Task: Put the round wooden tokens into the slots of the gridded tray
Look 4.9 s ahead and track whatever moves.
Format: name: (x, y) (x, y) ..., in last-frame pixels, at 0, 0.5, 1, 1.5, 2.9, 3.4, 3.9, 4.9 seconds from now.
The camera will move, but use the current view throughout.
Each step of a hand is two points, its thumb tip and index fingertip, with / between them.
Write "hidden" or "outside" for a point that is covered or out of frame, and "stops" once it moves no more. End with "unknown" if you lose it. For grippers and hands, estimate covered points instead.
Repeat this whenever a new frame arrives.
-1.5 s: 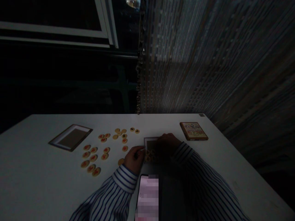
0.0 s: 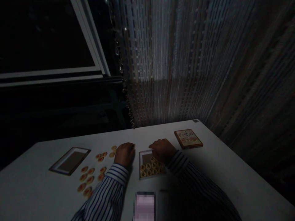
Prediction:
round wooden token with dark character: (133, 146) (133, 145) (133, 145) (133, 140) (142, 158) stops
left hand: (133, 150)/(134, 145) (134, 149)/(134, 144) (133, 147)/(133, 144) (134, 142)/(133, 138) (144, 161)/(142, 156) (144, 162)/(143, 156) (141, 160)/(142, 157) (140, 158)/(141, 157)
right hand: (153, 152)/(149, 148) (153, 152)/(150, 149) (153, 154)/(150, 151) (153, 152)/(149, 149) (148, 157)/(147, 155) unknown

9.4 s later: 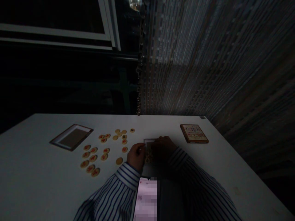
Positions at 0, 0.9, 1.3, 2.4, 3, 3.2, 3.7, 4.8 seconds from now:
right hand: (154, 150)/(155, 150) (162, 142)/(160, 141) (155, 152)/(154, 149) (156, 150)/(155, 147) (164, 142)/(164, 137) (165, 143)/(163, 138) (165, 144)/(164, 139) (162, 140)/(160, 135)

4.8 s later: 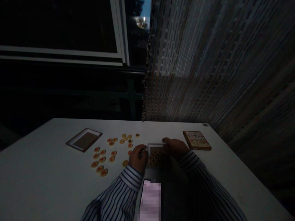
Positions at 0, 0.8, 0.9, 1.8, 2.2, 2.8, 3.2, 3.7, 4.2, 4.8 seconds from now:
round wooden token with dark character: (130, 141) (130, 141) (130, 141) (129, 142) (128, 142) (128, 141) (130, 145) (135, 147) (140, 145) (146, 147)
left hand: (145, 151)/(146, 147) (123, 148)/(127, 143) (124, 148)/(127, 142) (126, 149)/(128, 141) (125, 149)/(128, 141) (124, 142)/(128, 140) (128, 145)/(130, 142) (133, 146)/(134, 143) (140, 145)/(139, 142) (145, 147)/(145, 143)
right hand: (165, 145)/(164, 141) (148, 143)/(148, 143) (144, 143)/(144, 142) (128, 142)/(132, 139) (128, 141)/(132, 138) (128, 144)/(128, 139) (133, 146)/(131, 141) (147, 140)/(144, 136) (150, 141)/(147, 138) (153, 139)/(149, 137)

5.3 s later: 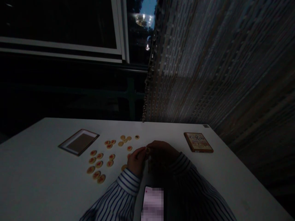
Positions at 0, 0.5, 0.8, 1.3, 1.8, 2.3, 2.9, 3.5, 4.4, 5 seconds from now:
left hand: (147, 151)/(147, 148) (146, 151)/(147, 149) (146, 154)/(147, 150) (148, 157)/(150, 152) stops
right hand: (150, 154)/(147, 151) (151, 150)/(150, 148) (153, 149)/(152, 147) (153, 152)/(154, 150) (152, 154)/(154, 153) (153, 155)/(155, 153) (153, 157)/(155, 156) (153, 157)/(155, 156) (153, 155)/(155, 155) (161, 139)/(159, 137)

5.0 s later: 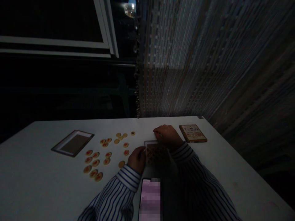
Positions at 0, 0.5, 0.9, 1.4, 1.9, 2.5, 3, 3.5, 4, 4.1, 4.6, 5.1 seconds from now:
round wooden token with dark character: (133, 133) (133, 133) (134, 133) (134, 133) (136, 130) (141, 129) (149, 133) (150, 131) (148, 131) (148, 131) (148, 134) hidden
left hand: (143, 152)/(145, 148) (137, 139)/(137, 135) (134, 133)/(132, 127) (134, 134)/(134, 130) (136, 132)/(135, 128) (142, 131)/(141, 123) (149, 135)/(150, 126) (150, 133)/(150, 127) (147, 131)/(149, 128) (147, 131)/(149, 129) (148, 133)/(150, 132) (144, 136)/(146, 139)
right hand: (156, 133)/(154, 132) (159, 131)/(156, 130) (158, 131)/(156, 130) (155, 135)/(152, 134) (154, 136)/(151, 134) (154, 133)/(151, 132) (153, 131)/(150, 131) (154, 130)/(151, 128) (151, 133)/(148, 129) (150, 134)/(148, 130) (150, 136)/(148, 133) (152, 141)/(151, 139)

